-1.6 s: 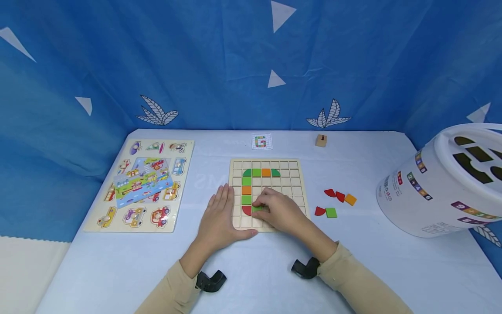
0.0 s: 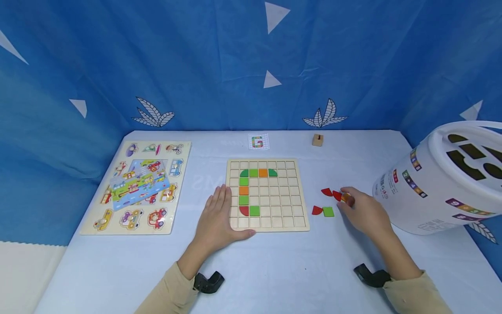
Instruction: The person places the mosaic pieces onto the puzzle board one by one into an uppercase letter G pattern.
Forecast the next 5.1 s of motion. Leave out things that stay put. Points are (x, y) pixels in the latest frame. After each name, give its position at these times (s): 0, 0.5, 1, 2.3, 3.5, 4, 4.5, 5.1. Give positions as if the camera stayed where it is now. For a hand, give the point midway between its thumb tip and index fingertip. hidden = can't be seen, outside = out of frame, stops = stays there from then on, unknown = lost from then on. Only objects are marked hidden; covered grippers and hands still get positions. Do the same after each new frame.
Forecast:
orange square tile: (347, 199) (346, 199) (345, 201) (267, 207) (265, 211) stops
right hand: (342, 200) (347, 202) (344, 205) (263, 211) (308, 197) (332, 195) (323, 197) (320, 199)

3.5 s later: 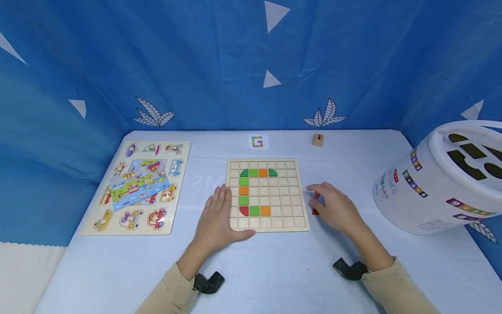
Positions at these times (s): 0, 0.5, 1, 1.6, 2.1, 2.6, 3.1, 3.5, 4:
red quarter-circle tile: (327, 192) (327, 192) (322, 195) (322, 193) (319, 194) (288, 203) (276, 209) stops
right hand: (308, 197) (332, 195) (323, 197) (320, 199) (315, 198) (286, 208) (275, 215) (274, 216) (280, 214)

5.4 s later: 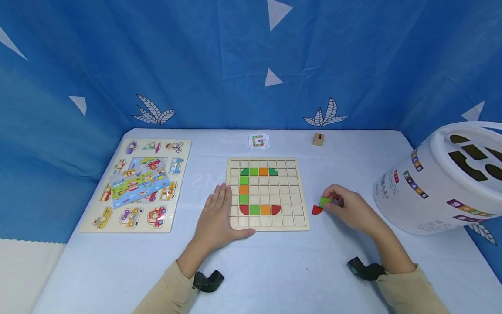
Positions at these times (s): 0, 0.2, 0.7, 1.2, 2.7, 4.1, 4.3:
light green square tile: (325, 201) (314, 198) (280, 198) (275, 200) stops
right hand: (324, 205) (312, 200) (277, 201) (273, 202) (336, 199) stops

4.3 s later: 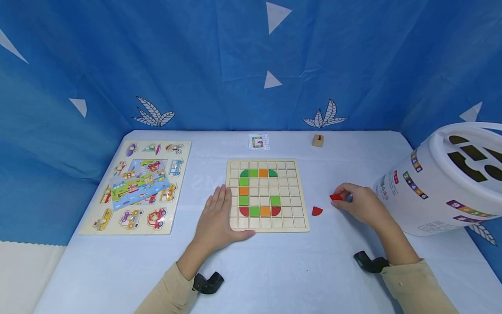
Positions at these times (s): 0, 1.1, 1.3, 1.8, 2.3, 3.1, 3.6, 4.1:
red quarter-circle tile: (336, 197) (294, 187) (281, 188) (274, 191) stops
right hand: (335, 202) (290, 192) (277, 193) (272, 193) (284, 191) (318, 214) stops

